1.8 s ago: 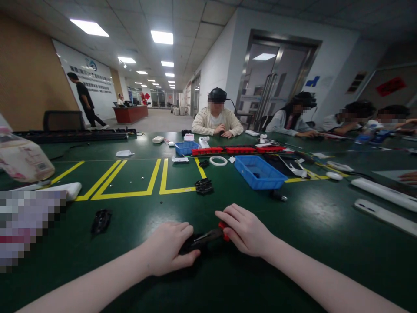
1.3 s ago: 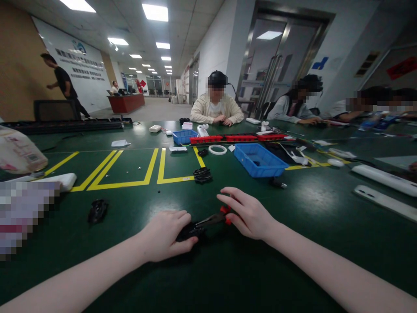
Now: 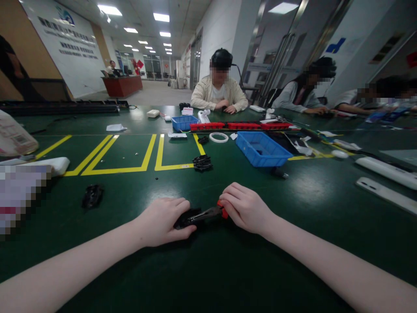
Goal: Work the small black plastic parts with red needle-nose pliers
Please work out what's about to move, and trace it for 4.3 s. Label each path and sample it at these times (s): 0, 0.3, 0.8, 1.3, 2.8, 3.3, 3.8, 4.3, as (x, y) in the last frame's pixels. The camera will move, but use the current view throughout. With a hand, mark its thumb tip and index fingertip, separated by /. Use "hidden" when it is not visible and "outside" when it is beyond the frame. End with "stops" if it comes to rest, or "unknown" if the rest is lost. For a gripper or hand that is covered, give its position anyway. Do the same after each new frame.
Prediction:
red needle-nose pliers: (218, 210) (219, 208) (219, 210) (219, 208) (217, 209) (217, 210) (216, 208) (221, 199)
left hand: (194, 225)/(185, 220) (194, 225)/(184, 219) (194, 228)/(185, 217) (193, 224)/(184, 217) (193, 226)/(182, 220) (194, 226)/(184, 218) (196, 226)/(185, 215) (195, 225)/(180, 212)
right hand: (222, 201)/(221, 204) (224, 199)/(223, 203) (223, 200)/(222, 203) (224, 198)/(224, 202) (221, 200)/(217, 202) (221, 199)/(220, 204) (222, 199)/(219, 201) (226, 191)/(222, 192)

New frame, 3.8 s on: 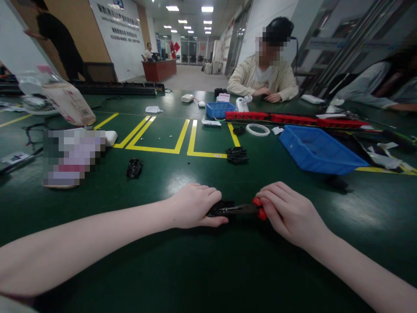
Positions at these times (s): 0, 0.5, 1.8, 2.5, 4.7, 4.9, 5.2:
red needle-nose pliers: (253, 209) (261, 200) (274, 187) (262, 185) hidden hidden hidden
black plastic part with white markings: (220, 209) (219, 208) (216, 216) (214, 206) (211, 201) stops
left hand: (227, 221)/(215, 206) (226, 220)/(210, 202) (218, 241)/(239, 202) (222, 228)/(232, 188) (217, 216)/(224, 181) (218, 215)/(224, 176) (220, 219)/(223, 181)
right hand: (263, 200)/(257, 202) (269, 193)/(262, 193) (286, 192)/(281, 186) (267, 201)/(278, 172) unknown

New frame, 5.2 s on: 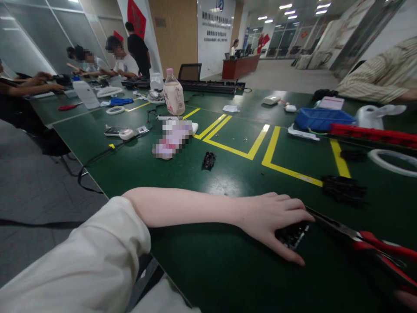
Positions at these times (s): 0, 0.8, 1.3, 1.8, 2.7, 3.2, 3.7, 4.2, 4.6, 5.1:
red needle-nose pliers: hidden (403, 272) (379, 275) (374, 271) (372, 272) (373, 268) (375, 269) (379, 271) stops
black plastic part with white markings: (293, 233) (275, 220) stops
left hand: (303, 266)/(318, 220) (283, 251)/(290, 217) (281, 258)/(293, 221) (281, 256)/(294, 221) (281, 255)/(293, 220) (280, 254)/(293, 218) (286, 254)/(295, 217) (285, 253)/(297, 214) (285, 254)/(298, 214) (285, 255)/(299, 218)

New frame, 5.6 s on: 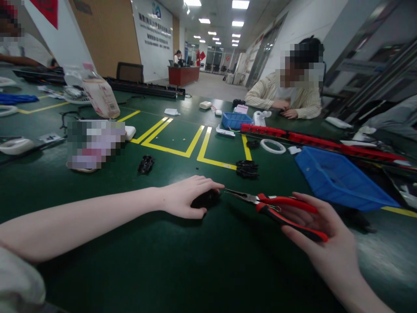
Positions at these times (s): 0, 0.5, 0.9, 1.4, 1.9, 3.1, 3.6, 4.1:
red needle-nose pliers: (274, 206) (260, 208) (261, 205) (252, 204) (238, 181) (226, 192) stops
left hand: (206, 212)/(226, 188) (207, 212)/(230, 184) (211, 213)/(225, 190) (211, 210)/(216, 195) (212, 210)/(214, 193) (216, 210)/(199, 204) (215, 209)/(198, 203) (214, 209)/(199, 200)
right hand: (280, 223)/(291, 194) (267, 227)/(278, 192) (268, 223)/(272, 197) (249, 209)/(252, 193) (249, 180)/(238, 170) (226, 190)/(226, 188) stops

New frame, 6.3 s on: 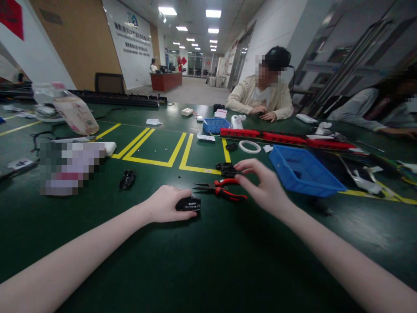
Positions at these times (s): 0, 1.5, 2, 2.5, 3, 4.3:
red needle-nose pliers: (223, 190) (226, 216) (227, 214) (227, 217) (225, 218) (226, 221)
left hand: (195, 214)/(187, 206) (199, 217)/(198, 207) (198, 218)/(201, 206) (198, 219)/(200, 206) (197, 216)/(200, 206) (197, 223)/(196, 208)
right hand: (233, 180)/(233, 165) (229, 228)/(227, 202) (231, 226)/(229, 203) (231, 228)/(228, 207) (229, 230)/(225, 208) (231, 235)/(224, 215)

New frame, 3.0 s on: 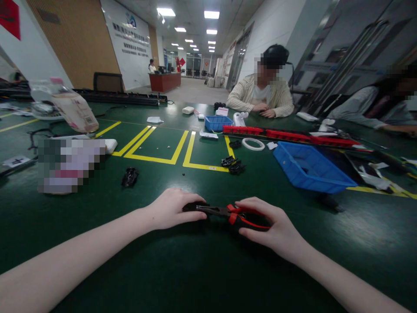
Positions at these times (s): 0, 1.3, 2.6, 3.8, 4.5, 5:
red needle-nose pliers: (236, 216) (236, 219) (243, 200) (245, 207) (248, 207) (241, 208)
black plastic part with white markings: (195, 208) (196, 210) (199, 215) (199, 214) (199, 211) (202, 213)
left hand: (205, 214)/(207, 204) (205, 221)/(203, 206) (203, 227)/(209, 205) (201, 224)/(209, 207) (203, 219)/(198, 211) (210, 223)/(196, 213)
right hand: (240, 228)/(234, 205) (242, 234)/(234, 213) (246, 212)/(243, 191) (251, 216)/(241, 195) (253, 212)/(246, 192) (248, 204)/(236, 197)

